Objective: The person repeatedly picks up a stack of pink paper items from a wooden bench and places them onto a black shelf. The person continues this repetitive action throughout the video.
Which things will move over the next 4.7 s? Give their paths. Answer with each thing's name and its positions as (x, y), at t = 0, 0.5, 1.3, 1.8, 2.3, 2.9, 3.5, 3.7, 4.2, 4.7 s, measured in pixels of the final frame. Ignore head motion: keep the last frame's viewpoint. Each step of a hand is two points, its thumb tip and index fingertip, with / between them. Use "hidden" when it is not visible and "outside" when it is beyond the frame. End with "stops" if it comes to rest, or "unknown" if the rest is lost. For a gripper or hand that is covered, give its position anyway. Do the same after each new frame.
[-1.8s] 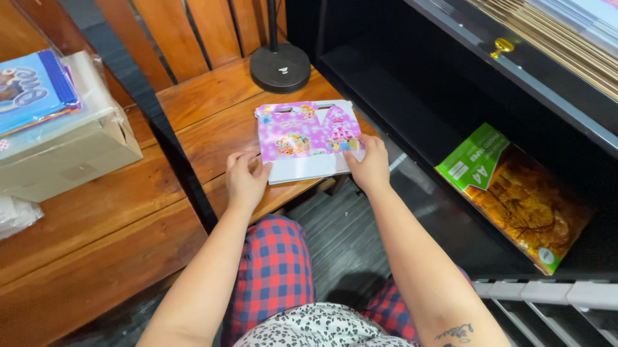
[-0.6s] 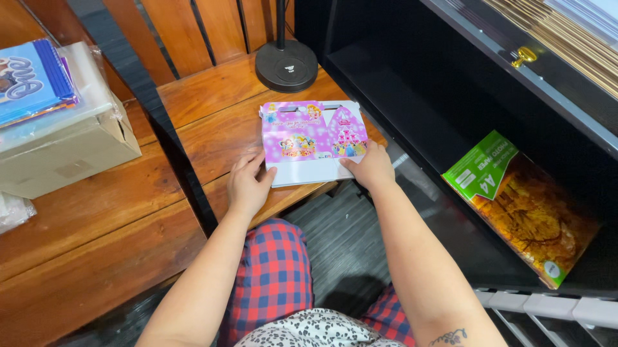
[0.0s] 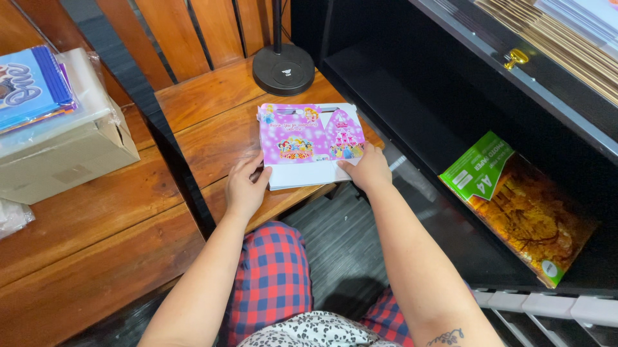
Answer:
flat pink princess gift box: (311, 144) (310, 142) (306, 132) (317, 117) (443, 73) outside outside outside outside outside
left hand: (271, 170)/(264, 154) (272, 161)/(267, 149) (265, 156)/(254, 136) (259, 144)/(248, 118) (351, 92)/(347, 54) outside outside outside outside outside
right hand: (340, 163)/(367, 144) (339, 163)/(366, 144) (354, 149)/(366, 140) (387, 148)/(387, 134) (560, 145)/(567, 116) outside outside outside outside outside

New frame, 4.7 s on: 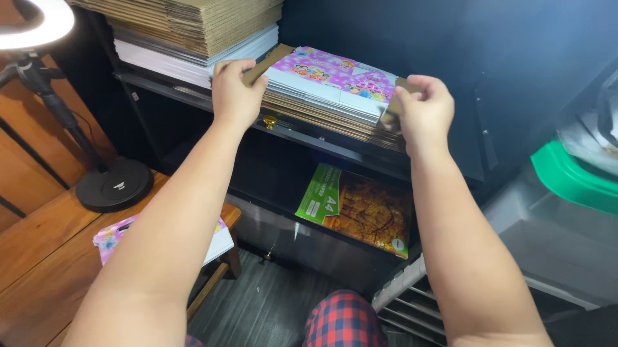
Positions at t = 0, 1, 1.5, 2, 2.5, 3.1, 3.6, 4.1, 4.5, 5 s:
flat pink princess gift box: (118, 237) (161, 239) (157, 239) (149, 241) (152, 239) (155, 238) (146, 234) (135, 221) (146, 198) (254, 130)
left hand: (263, 78)/(252, 64) (123, 273)/(99, 266) (117, 276)/(106, 268) (109, 275)/(98, 263) (116, 274)/(103, 265) (122, 273)/(112, 266) (102, 278)/(92, 269) (79, 268)/(68, 254) (68, 237)/(66, 218) (153, 155)/(157, 131)
right hand: (401, 91)/(410, 83) (216, 229)/(227, 215) (209, 235)/(220, 220) (202, 237)/(214, 223) (206, 238)/(215, 223) (208, 237)/(217, 222) (211, 224)/(220, 212) (217, 209)/(220, 200) (235, 190)/(235, 175) (362, 142)/(356, 129)

